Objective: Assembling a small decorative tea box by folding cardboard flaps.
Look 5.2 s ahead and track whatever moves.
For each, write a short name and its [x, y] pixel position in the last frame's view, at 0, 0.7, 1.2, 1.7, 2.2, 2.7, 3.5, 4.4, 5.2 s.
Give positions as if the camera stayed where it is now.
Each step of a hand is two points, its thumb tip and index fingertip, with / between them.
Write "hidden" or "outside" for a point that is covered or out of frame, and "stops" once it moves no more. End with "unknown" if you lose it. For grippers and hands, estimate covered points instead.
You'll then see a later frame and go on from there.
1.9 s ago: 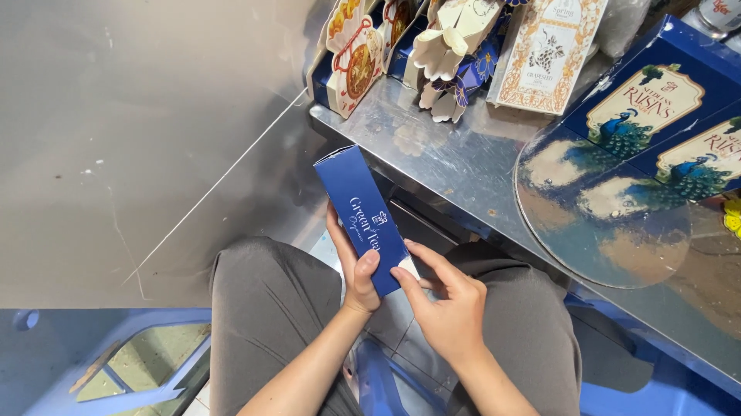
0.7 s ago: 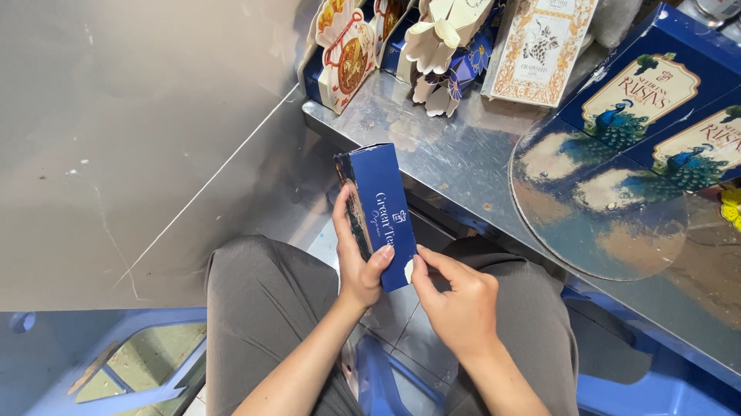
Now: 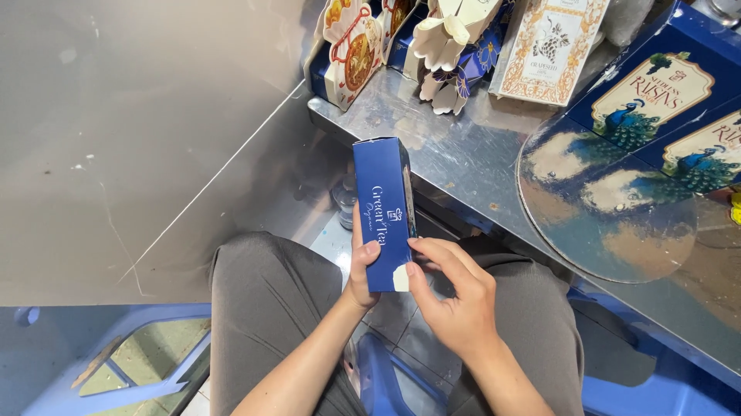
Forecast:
blue peacock Green Tea box: [384, 214] [383, 220] [387, 217] [377, 225] [380, 220] [377, 222] [375, 216] [389, 218] [401, 227]
left hand: [377, 242]/[373, 193] [383, 252]/[358, 194] [387, 249]/[359, 188] [385, 257]/[347, 196] [391, 254]/[348, 190] [395, 259]/[346, 195] [398, 255]/[346, 189] [374, 248]/[379, 200] [391, 259]/[378, 191]
right hand: [412, 265]/[413, 244] [410, 263]/[415, 249] [415, 261]/[419, 241] [412, 260]/[414, 247] [416, 260]/[421, 244] [417, 261]/[420, 248] [418, 258]/[426, 250] [479, 241]/[464, 251] [424, 259]/[429, 258]

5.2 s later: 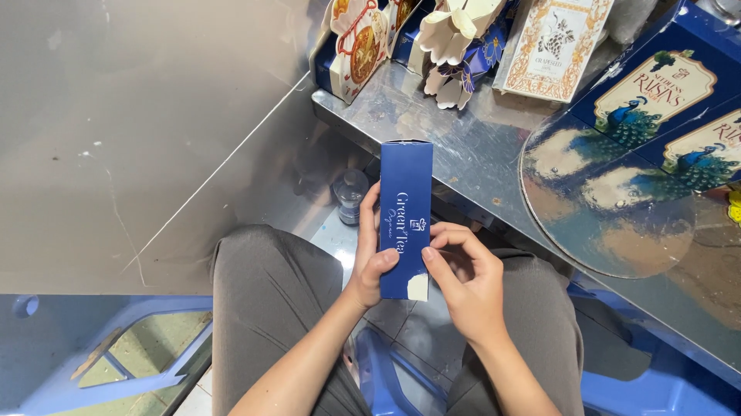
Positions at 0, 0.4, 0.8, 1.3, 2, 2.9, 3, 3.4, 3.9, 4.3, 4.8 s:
blue peacock Green Tea box: [405, 220] [402, 213] [395, 212] [395, 211] [400, 209] [390, 205] [394, 204] [401, 204] [407, 203] [397, 209] [374, 193]
left hand: [396, 251]/[382, 184] [398, 245]/[370, 172] [408, 249]/[364, 174] [418, 258]/[362, 181] [418, 249]/[369, 180] [417, 240]/[360, 178] [420, 237]/[363, 177] [424, 238]/[370, 176] [429, 244]/[375, 170] [413, 255]/[362, 172] [382, 224]/[339, 164]
right hand: [428, 252]/[432, 251] [424, 259]/[429, 240] [417, 264]/[423, 228] [426, 267]/[433, 223] [447, 265]/[429, 220] [432, 254]/[434, 244] [441, 252]/[441, 244] [448, 247]/[449, 242] [458, 241]/[455, 239] [488, 229]/[483, 227] [458, 246]/[436, 253]

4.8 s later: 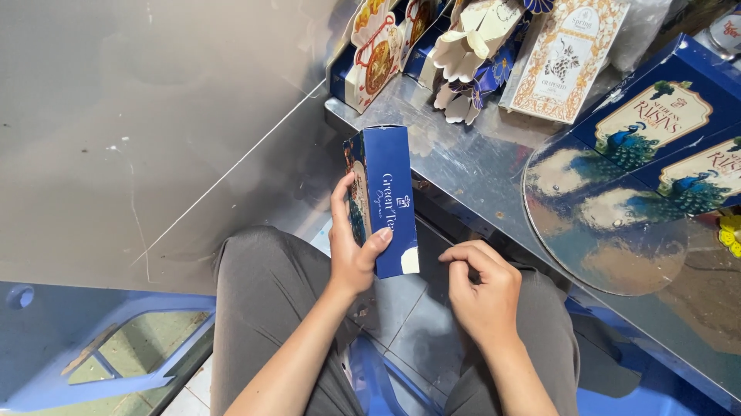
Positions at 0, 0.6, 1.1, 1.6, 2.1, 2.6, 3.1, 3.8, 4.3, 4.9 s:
blue peacock Green Tea box: [383, 200] [397, 205] [402, 220] [398, 233] [411, 242] [409, 234] [412, 240] [398, 218] [406, 218] [409, 225]
left hand: [390, 231]/[350, 170] [406, 231]/[370, 178] [398, 234]/[382, 196] [397, 242]/[385, 210] [410, 261]/[403, 213] [398, 243]/[399, 207] [397, 256]/[399, 207] [395, 248]/[372, 185] [408, 244]/[378, 190] [419, 248]/[381, 196]
right hand: [462, 256]/[440, 262] [432, 256]/[429, 248] [423, 261]/[422, 257] [413, 268]/[415, 263] [436, 254]/[431, 251] [442, 259]/[434, 252] [442, 254]/[457, 258] [427, 264]/[427, 251] [430, 267]/[430, 254] [433, 263]/[427, 257]

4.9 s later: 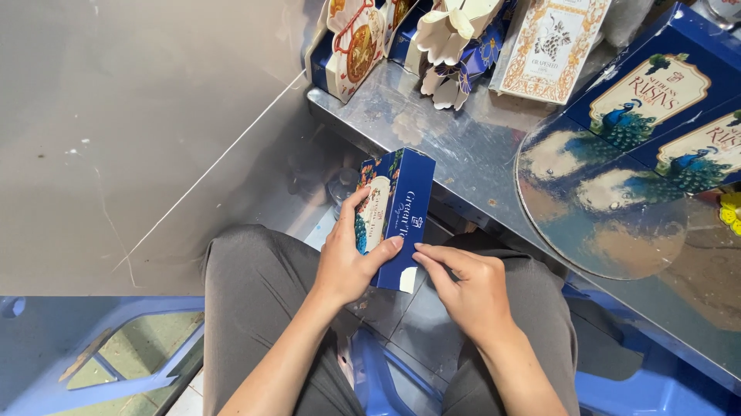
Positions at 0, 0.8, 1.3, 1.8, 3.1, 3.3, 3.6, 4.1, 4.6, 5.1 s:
blue peacock Green Tea box: [396, 217] [403, 228] [402, 227] [418, 243] [412, 234] [396, 219] [366, 207] [365, 205] [366, 202] [386, 197]
left hand: [406, 241]/[367, 188] [405, 237]/[393, 204] [370, 225]/[401, 231] [380, 225]/[423, 233] [370, 233]/[423, 223] [355, 236]/[399, 213] [370, 252]/[337, 177] [383, 259]/[331, 182] [391, 252]/[333, 183] [410, 255]/[354, 191]
right hand: [422, 255]/[416, 249] [420, 253]/[415, 246] [417, 257]/[413, 240] [412, 254]/[412, 239] [410, 261]/[403, 250] [402, 270]/[401, 249] [398, 263]/[400, 239] [407, 258]/[412, 253] [412, 251]/[413, 240] [429, 249]/[424, 249]

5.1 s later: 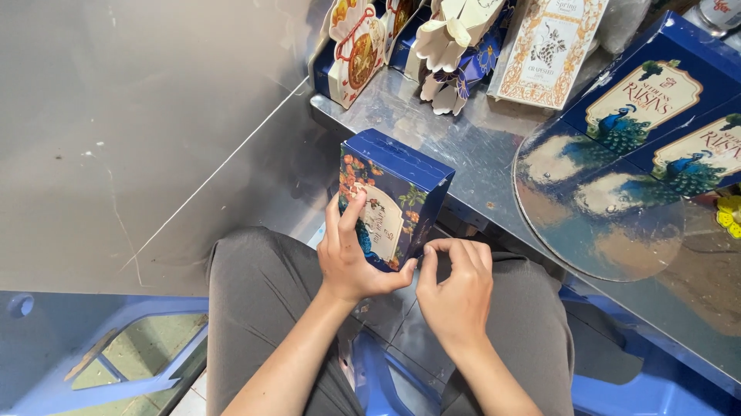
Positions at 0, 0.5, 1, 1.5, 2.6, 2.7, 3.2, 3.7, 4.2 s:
blue peacock Green Tea box: [390, 202] [374, 206] [386, 210] [393, 209] [392, 213] [394, 214] stops
left hand: [414, 259]/[359, 196] [403, 255]/[342, 187] [408, 258]/[349, 183] [422, 265]/[364, 199] [410, 254]/[357, 194] [410, 254]/[362, 194] [404, 246]/[367, 194] [414, 249]/[366, 189] [419, 253]/[370, 196]
right hand: [433, 253]/[428, 253] [453, 247]/[439, 254] [434, 253]/[427, 243] [437, 253]/[436, 250] [445, 247]/[434, 237] [457, 248]/[441, 254] [434, 251]/[433, 242] [437, 249]/[433, 244] [442, 246]/[435, 242]

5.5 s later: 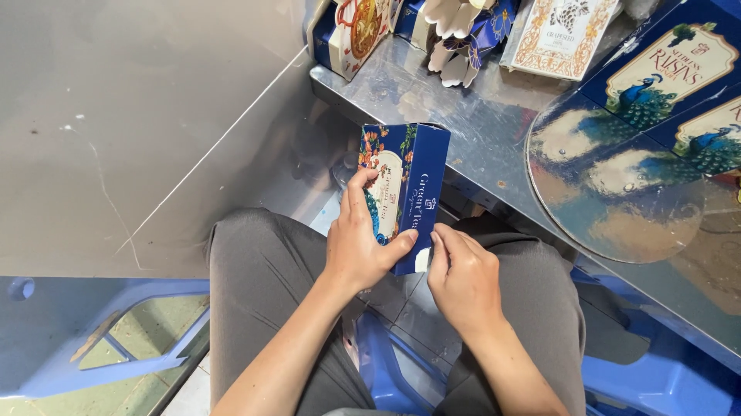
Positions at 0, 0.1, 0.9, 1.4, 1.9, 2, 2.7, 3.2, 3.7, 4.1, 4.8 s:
blue peacock Green Tea box: [402, 195] [401, 195] [394, 192] [393, 194] [395, 196] [394, 194] [397, 198] [394, 194] [410, 214] [406, 216] [442, 233]
left hand: [417, 238]/[374, 170] [417, 239]/[373, 169] [403, 222]/[366, 174] [408, 230]/[364, 171] [409, 234]/[366, 172] [409, 231]/[367, 172] [412, 240]/[369, 177] [403, 228]/[365, 177] [356, 220]/[407, 196] [372, 222]/[424, 210] [391, 222]/[447, 223]
right hand: [436, 233]/[432, 226] [434, 232]/[432, 225] [430, 230]/[422, 225] [432, 226]/[426, 218] [432, 230]/[425, 223] [433, 227]/[426, 219] [434, 237]/[427, 229] [474, 217]/[465, 214] [504, 209]/[491, 245] [505, 201]/[516, 206] [473, 209]/[464, 194]

